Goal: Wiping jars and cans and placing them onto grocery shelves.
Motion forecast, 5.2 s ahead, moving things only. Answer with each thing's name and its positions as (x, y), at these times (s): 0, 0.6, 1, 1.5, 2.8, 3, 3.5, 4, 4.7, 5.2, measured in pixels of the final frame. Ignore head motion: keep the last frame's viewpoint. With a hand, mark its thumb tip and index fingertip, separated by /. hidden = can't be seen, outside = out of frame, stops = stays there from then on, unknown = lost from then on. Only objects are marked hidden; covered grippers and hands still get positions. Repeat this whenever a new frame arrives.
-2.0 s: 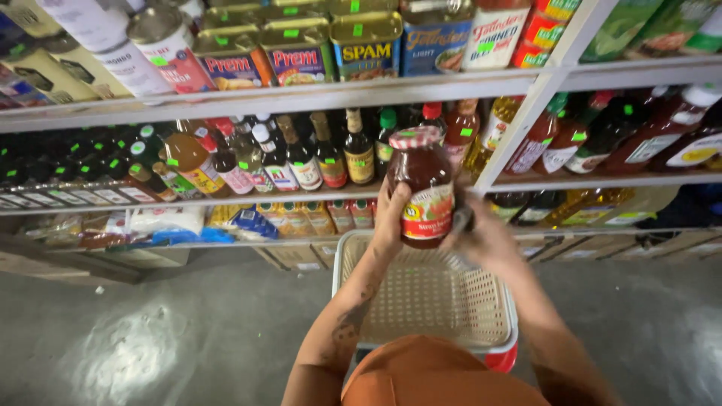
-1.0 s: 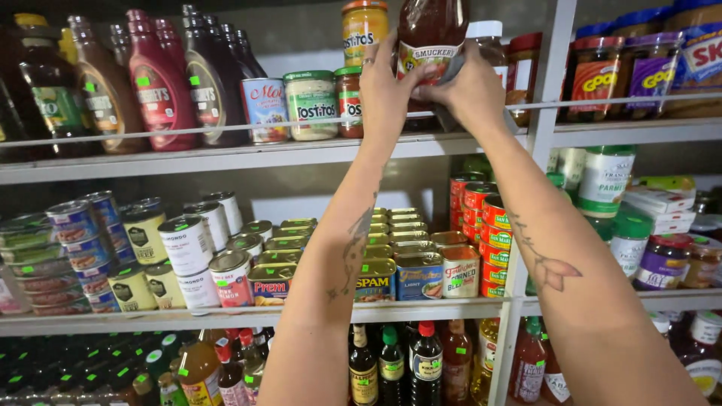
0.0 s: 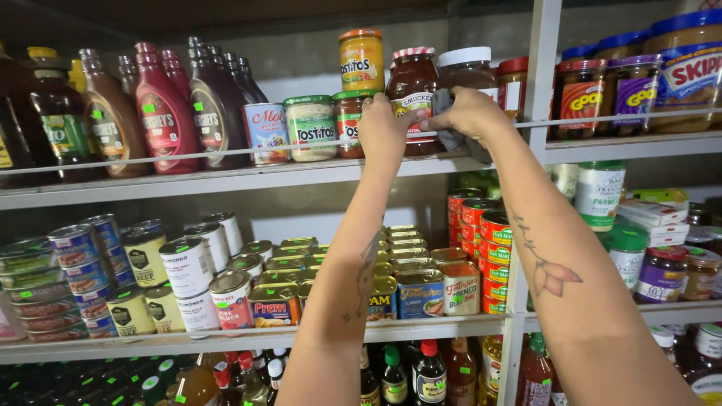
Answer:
gray cleaning cloth: (453, 130) (450, 133) (451, 137) (447, 136) (431, 115) (459, 137) (437, 129) (443, 141) (447, 132) (503, 246)
Tostitos red salsa jar with green lid: (350, 124) (350, 124) (350, 124) (350, 124) (350, 124) (350, 124) (350, 124) (350, 124) (387, 99) (442, 230)
left hand: (424, 112)/(391, 114) (413, 120)/(391, 118) (412, 123)/(392, 122) (412, 125)/(393, 123) (365, 110)/(348, 104) (366, 120)/(349, 124) (324, 112)/(310, 91) (348, 118)/(331, 98) (394, 125)/(386, 79) unknown
right hand: (424, 128)/(435, 113) (422, 135)/(444, 113) (422, 138)/(445, 116) (421, 139)/(446, 125) (408, 89)/(425, 74) (368, 128)/(378, 97) (349, 113)/(352, 83) (355, 119)/(368, 93) (385, 110)/(426, 72) (498, 218)/(501, 206)

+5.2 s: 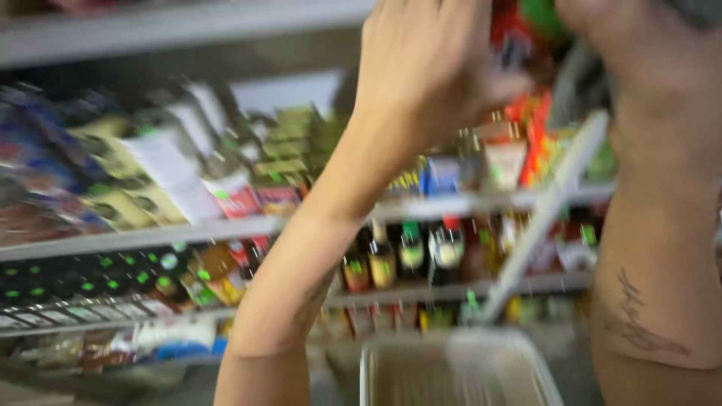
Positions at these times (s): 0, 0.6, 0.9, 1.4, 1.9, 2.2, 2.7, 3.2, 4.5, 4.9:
gray cleaning cloth: (578, 85) (490, 352) (497, 325) (495, 324) (473, 295) (474, 290) (454, 285) (463, 298) (438, 295) (427, 293)
Tostitos red salsa jar with green lid: (525, 34) (476, 390) (478, 343) (469, 319) (467, 339) (448, 301) (438, 298) (446, 281) (434, 280) (432, 281)
right hand: (583, 36)/(591, 13) (482, 355)/(483, 354) (502, 315)/(493, 309) (493, 325)/(497, 296) (463, 309)/(448, 291) (451, 307)/(447, 291) (447, 302)/(453, 268) (484, 292)/(478, 267) (431, 297)/(453, 261) (436, 288)/(447, 266)

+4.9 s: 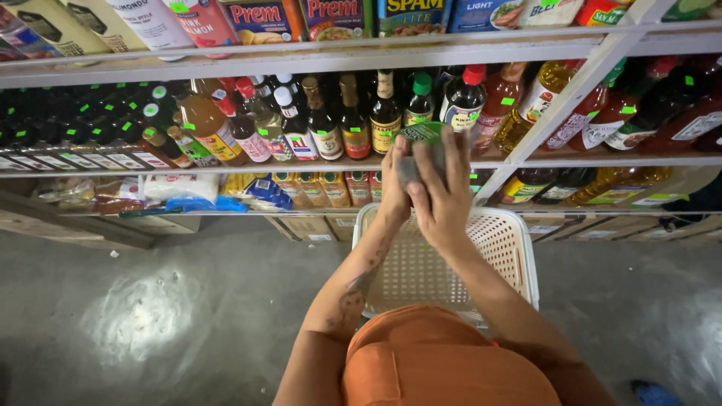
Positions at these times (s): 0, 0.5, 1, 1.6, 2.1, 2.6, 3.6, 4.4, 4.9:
gray cleaning cloth: (415, 167) (458, 192) (447, 201) (464, 150) (427, 179) (423, 194) (483, 159) outside outside
Tostitos red salsa jar with green lid: (422, 152) (442, 151) (423, 159) (434, 170) (402, 158) (403, 141) (435, 131) hidden hidden
left hand: (400, 144)/(415, 149) (455, 169)/(410, 119) (389, 143)/(413, 129) (442, 199)/(419, 144) (433, 171)/(415, 138) (384, 130)/(404, 128) (431, 128)/(410, 82) unknown
right hand: (427, 161)/(443, 134) (484, 152)/(458, 134) (480, 142)/(449, 118) (489, 133)/(464, 111) (431, 165)/(419, 137) (431, 164)/(432, 131) (486, 148)/(498, 94) unknown

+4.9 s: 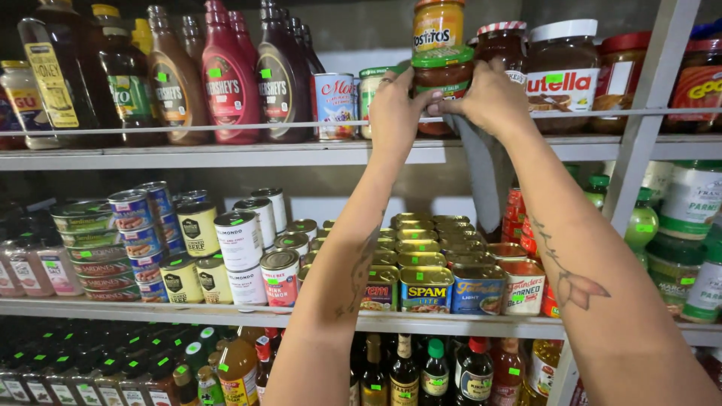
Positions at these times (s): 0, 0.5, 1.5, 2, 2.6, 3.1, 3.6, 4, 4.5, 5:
gray cleaning cloth: (483, 169) (483, 169) (449, 168) (455, 171) outside outside outside hidden hidden hidden
Tostitos red salsa jar with green lid: (442, 90) (441, 101) (462, 92) stops
Tostitos white dip jar with green lid: (370, 101) (370, 101) (370, 101) (400, 77) (556, 318) outside outside outside stops
left hand: (437, 92)/(415, 67) (432, 96)/(415, 87) (393, 96)/(382, 65) (400, 83)/(394, 65) (542, 370)/(516, 279) outside outside outside outside outside
right hand: (431, 115)/(470, 74) (434, 112)/(470, 51) (406, 101)/(405, 58) (400, 93)/(439, 39) (590, 380)/(601, 339) outside outside outside outside outside

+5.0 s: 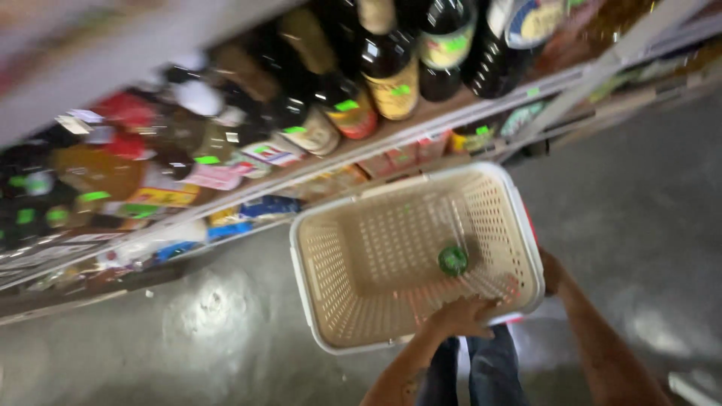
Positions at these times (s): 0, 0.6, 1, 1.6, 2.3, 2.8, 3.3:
beige plastic basket with white rim: (415, 257) (227, 400) hidden hidden hidden hidden hidden

